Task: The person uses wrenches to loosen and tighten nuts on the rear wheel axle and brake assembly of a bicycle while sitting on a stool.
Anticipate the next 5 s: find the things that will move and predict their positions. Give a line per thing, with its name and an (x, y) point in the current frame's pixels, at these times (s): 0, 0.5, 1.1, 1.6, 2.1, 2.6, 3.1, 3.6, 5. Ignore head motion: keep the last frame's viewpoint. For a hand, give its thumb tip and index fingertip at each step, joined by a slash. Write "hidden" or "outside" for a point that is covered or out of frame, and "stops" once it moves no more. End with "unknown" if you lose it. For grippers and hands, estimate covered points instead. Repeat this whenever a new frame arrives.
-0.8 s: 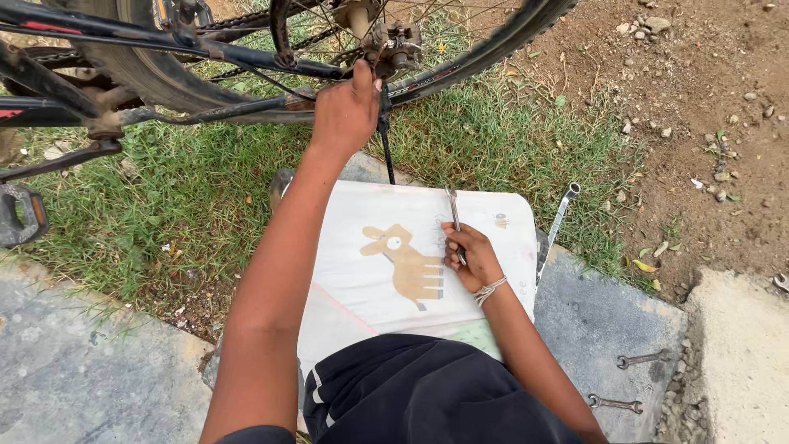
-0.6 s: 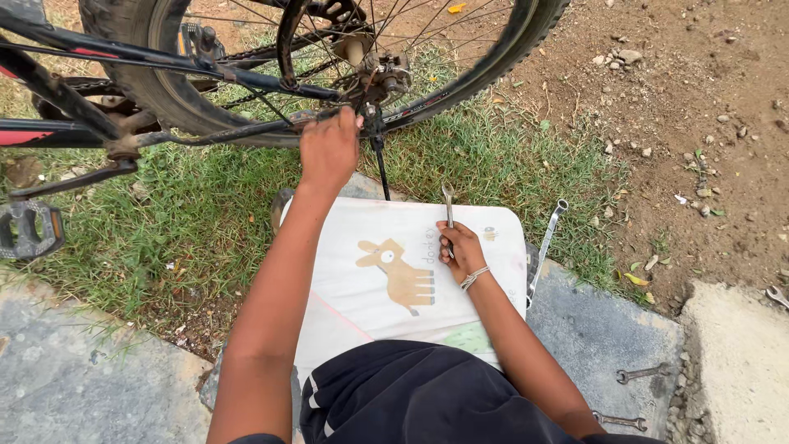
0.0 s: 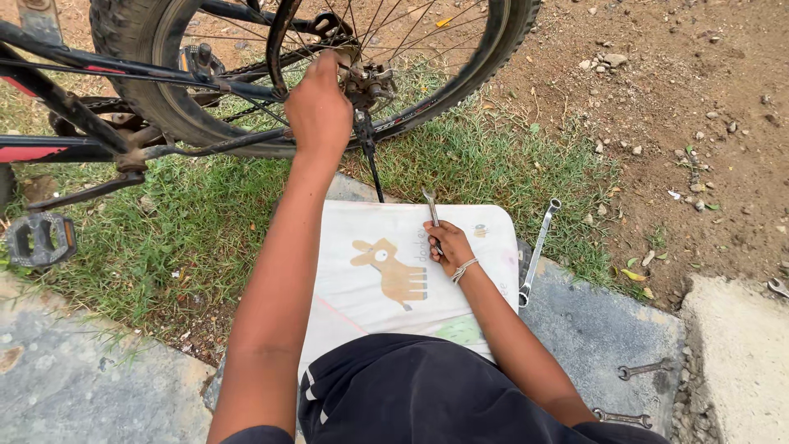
silver open-end wrench: (434, 221) (425, 199) (412, 197) (452, 200) (425, 188) (423, 194) (409, 176) (408, 163) (396, 132)
left hand: (326, 86)/(329, 59) (355, 132)/(354, 105) (333, 180)/(329, 171) (385, 142)/(379, 147) (381, 134)/(374, 139) (373, 133)/(374, 134) (381, 155)/(372, 145) (385, 196)/(360, 171) (380, 187)/(372, 169)
right hand: (428, 229)/(427, 229) (430, 211)/(429, 201) (408, 202)/(407, 207) (448, 209)/(446, 210) (423, 206)/(423, 208) (425, 210)/(422, 211) (429, 206)/(430, 194) (415, 187)/(424, 194) (415, 146)/(414, 140)

